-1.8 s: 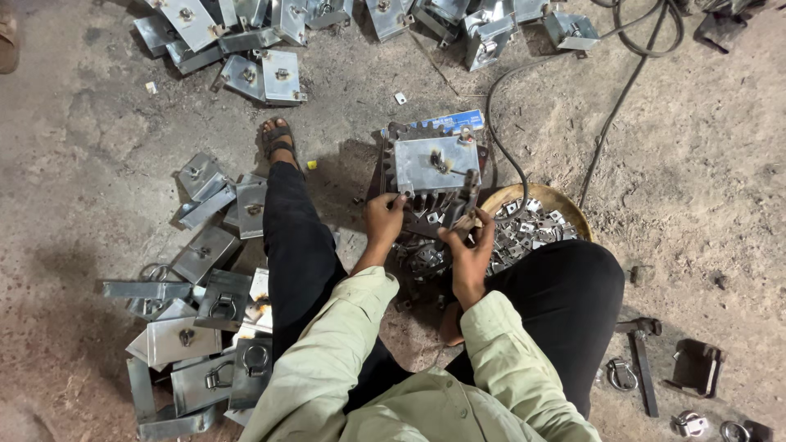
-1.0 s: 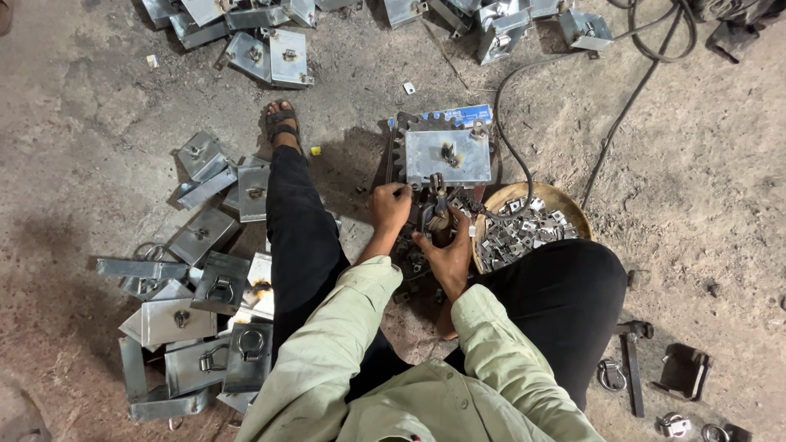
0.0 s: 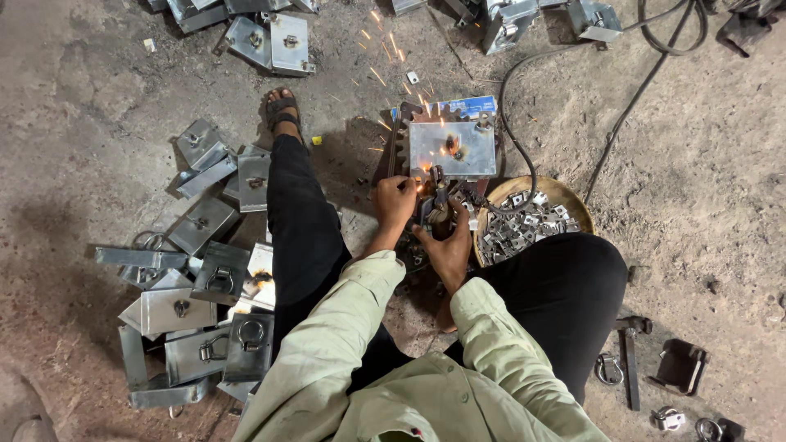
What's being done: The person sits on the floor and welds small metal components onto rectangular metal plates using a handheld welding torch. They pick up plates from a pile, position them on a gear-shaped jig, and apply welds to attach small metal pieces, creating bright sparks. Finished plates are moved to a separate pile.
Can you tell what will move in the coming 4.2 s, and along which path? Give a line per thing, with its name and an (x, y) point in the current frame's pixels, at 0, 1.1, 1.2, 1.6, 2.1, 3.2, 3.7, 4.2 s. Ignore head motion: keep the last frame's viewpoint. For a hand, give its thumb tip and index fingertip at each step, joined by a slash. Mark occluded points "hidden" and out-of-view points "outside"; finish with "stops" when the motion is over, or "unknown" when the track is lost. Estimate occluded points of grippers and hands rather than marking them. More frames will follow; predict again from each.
welding electrode holder: (438, 206) (438, 213) (437, 212) (454, 206) (515, 216) (528, 205) (477, 197) (470, 198)
rectangular metal latch plate: (452, 149) (452, 149) (452, 149) (452, 149) (452, 149) (446, 149) (421, 134) (423, 138)
small metal tab with hole: (419, 179) hidden hidden (421, 176) (419, 172) (466, 177) (454, 149) hidden
left hand: (410, 179)/(410, 182) (407, 177)/(407, 180) (409, 177)/(410, 180) (411, 178)/(409, 178) (410, 173)/(407, 175) (408, 173)/(411, 174) (409, 166)/(407, 161) (418, 172)/(419, 165)
right hand: (415, 227)/(451, 199) (412, 227)/(446, 201) (414, 226)/(445, 200) (427, 218)/(458, 192) (536, 216)/(512, 198) (517, 220)/(527, 203) (450, 220)/(491, 191) (445, 220)/(481, 189)

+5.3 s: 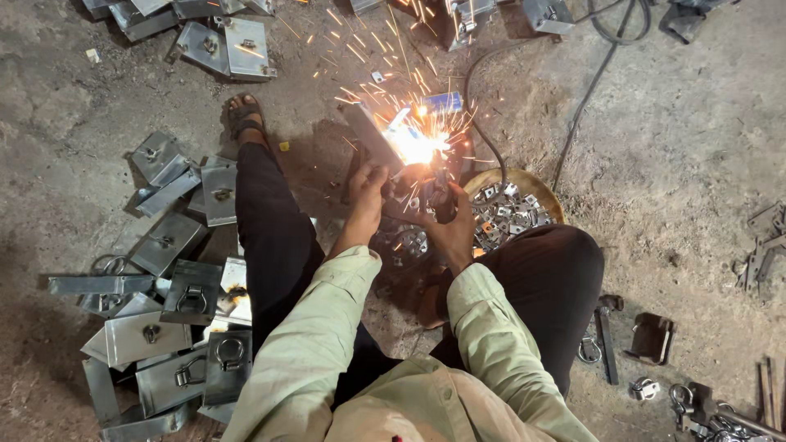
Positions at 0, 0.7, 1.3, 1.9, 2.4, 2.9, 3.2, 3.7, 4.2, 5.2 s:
welding electrode holder: (440, 194) (474, 189) (484, 196) (471, 210) (481, 197) (458, 210) (459, 217) (460, 224) (468, 210) (475, 211)
rectangular metal latch plate: (384, 138) (387, 138) (381, 108) hidden hidden hidden hidden hidden hidden hidden
rectangular metal latch plate: (193, 292) (193, 292) (193, 292) (193, 292) (193, 292) (193, 292) (193, 292) (193, 292) (193, 292) (295, 132)
left hand: (386, 169)/(386, 164) (379, 171)/(378, 160) (378, 147)/(379, 129) (205, 223)/(194, 213) (233, 324)/(206, 328) (207, 321)/(211, 323) (210, 285)/(205, 266) (226, 336)/(223, 319) (223, 300)/(227, 286) (268, 149)/(267, 147)
right hand: (419, 215)/(449, 184) (453, 199)/(483, 182) (468, 199)/(493, 187) (471, 207)/(494, 199) (487, 191)/(482, 186) (465, 204)/(467, 201) (462, 215)/(467, 208) (452, 221)/(461, 209) (460, 216)/(463, 209) (468, 210)/(470, 205)

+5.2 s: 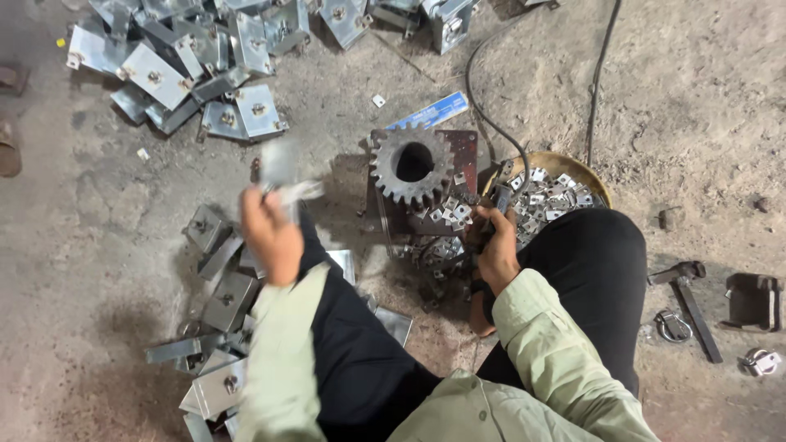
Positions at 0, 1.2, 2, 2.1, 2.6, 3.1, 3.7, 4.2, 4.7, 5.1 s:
welding electrode holder: (493, 210) (502, 193) (496, 193) (488, 192) (464, 206) (452, 209) (423, 208) (419, 210) stops
rectangular metal latch plate: (285, 180) (410, 146) stops
small metal tab with hole: hidden hidden (429, 196) (412, 196) (393, 197) (382, 190) (385, 187) stops
left hand: (271, 199)/(271, 196) (436, 221)/(436, 203) (426, 203)/(423, 200) (407, 203)/(412, 206) (406, 201)/(406, 196) (389, 192)/(388, 187) (387, 188)/(384, 189) (393, 191)/(392, 192) stops
right hand: (484, 211)/(486, 204) (494, 202)/(502, 182) (487, 203)/(491, 188) (480, 204)/(484, 187) (458, 217)/(462, 208) (445, 220)/(451, 207) (408, 234)/(433, 198) (402, 236)/(430, 200) stops

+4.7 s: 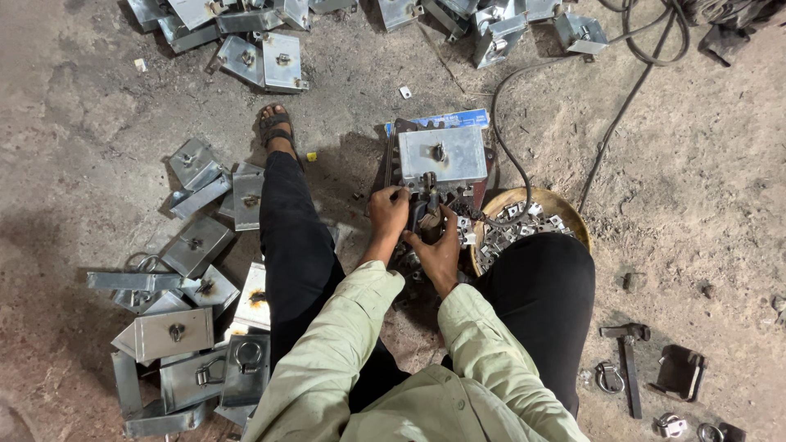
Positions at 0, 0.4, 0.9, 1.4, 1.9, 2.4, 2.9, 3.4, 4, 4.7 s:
welding electrode holder: (427, 212) (428, 212) (428, 215) (455, 217) (482, 220) (496, 234) (495, 231) (499, 250) (540, 226) (486, 227)
small metal tab with hole: (413, 188) (414, 187) (414, 185) (415, 183) (415, 181) (411, 170) stops
long thin welding rod: hidden hidden hidden hidden hidden hidden (381, 185) (347, 29) (362, 97) (376, 161)
left hand: (406, 188)/(405, 191) (407, 189)/(407, 190) (407, 193)/(404, 190) (410, 194)/(409, 198) (409, 183)/(407, 189) (375, 215)/(371, 210) (380, 215)/(373, 214) (399, 134)/(406, 111) (473, 218)/(481, 204) (432, 174)/(423, 168)
right hand: (407, 235)/(440, 207) (407, 233)/(439, 206) (406, 232)/(438, 207) (412, 229)/(438, 206) (477, 218)/(480, 211) (492, 233)/(494, 224) (489, 233)/(492, 227) (493, 250)/(497, 238) (527, 229)/(554, 219) (484, 248)/(468, 225)

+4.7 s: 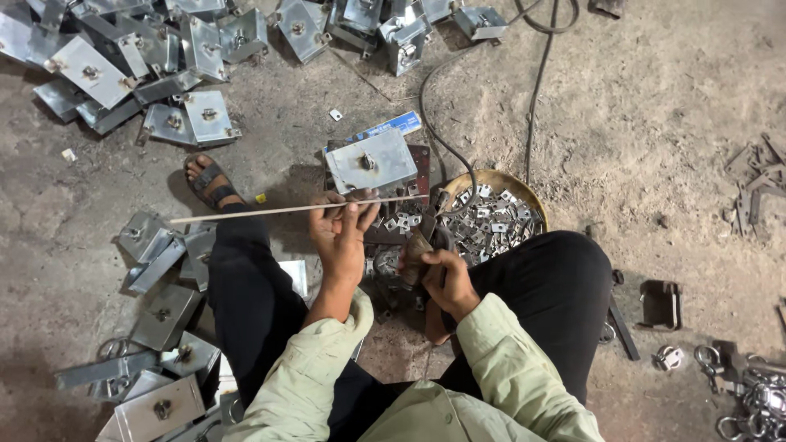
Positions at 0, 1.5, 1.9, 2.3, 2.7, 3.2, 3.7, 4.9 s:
welding electrode holder: (426, 236) (437, 232) (507, 226) (495, 235) (506, 228) (520, 221) (465, 275) (481, 281)
long thin welding rod: (298, 207) (310, 200) (438, 164) (427, 176) (433, 175) (443, 171) hidden (412, 215)
left hand: (354, 204)/(344, 201) (367, 207)/(363, 192) (278, 198)/(272, 192) (281, 199)/(279, 194) (284, 198)/(282, 194) (286, 197)/(285, 193) (287, 197)/(282, 198) (277, 197)/(275, 195)
right hand: (429, 257)/(410, 238) (429, 255)/(429, 229) (480, 251)/(526, 211) (473, 258)/(513, 214) (483, 253)/(518, 211) (502, 232)/(520, 215) (441, 293)/(470, 255) (457, 301)/(489, 263)

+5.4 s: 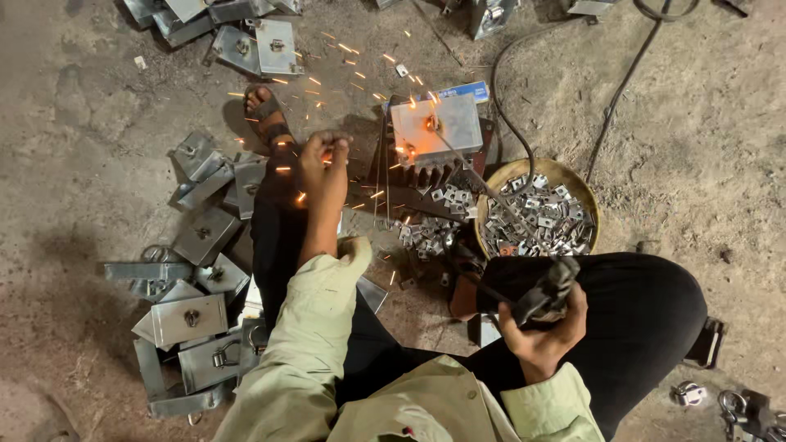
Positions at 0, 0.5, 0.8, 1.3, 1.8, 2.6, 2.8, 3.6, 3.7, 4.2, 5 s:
welding electrode holder: (547, 293) (519, 284) (519, 284) (519, 285) (545, 282) (525, 281) (524, 282) (525, 282) (525, 281) (598, 283) (575, 269)
rectangular metal latch plate: (436, 126) (436, 126) (436, 126) (436, 126) (436, 126) (436, 126) (436, 126) (436, 126) (436, 126) (436, 126) (389, 139)
small metal tab with hole: (407, 158) (407, 158) (407, 158) (407, 158) (407, 158) (407, 158) (407, 158) (407, 158) (407, 158) (407, 158) (429, 164)
long thin welding rod: (494, 194) (466, 199) (466, 200) (467, 201) (496, 195) (474, 197) (474, 197) (478, 199) (478, 198) (581, 173) (556, 143)
left hand: (345, 142)/(343, 139) (343, 141)/(342, 139) (344, 141)/(344, 138) (346, 142)/(345, 138) (347, 138)/(343, 138) (347, 141)/(347, 138) (348, 143)/(347, 139) (350, 139)/(345, 134) (352, 136)/(351, 135) (355, 104)/(355, 101) (366, 140)/(380, 145)
right hand: (505, 305)/(565, 277) (490, 295)/(522, 272) (492, 291)/(511, 279) (490, 291)/(497, 288) (547, 272)/(557, 261) (494, 301)/(551, 262) (494, 301)/(550, 263) (492, 297)/(551, 261) (492, 297)/(549, 260) (537, 284)/(624, 281) (575, 280)/(584, 258)

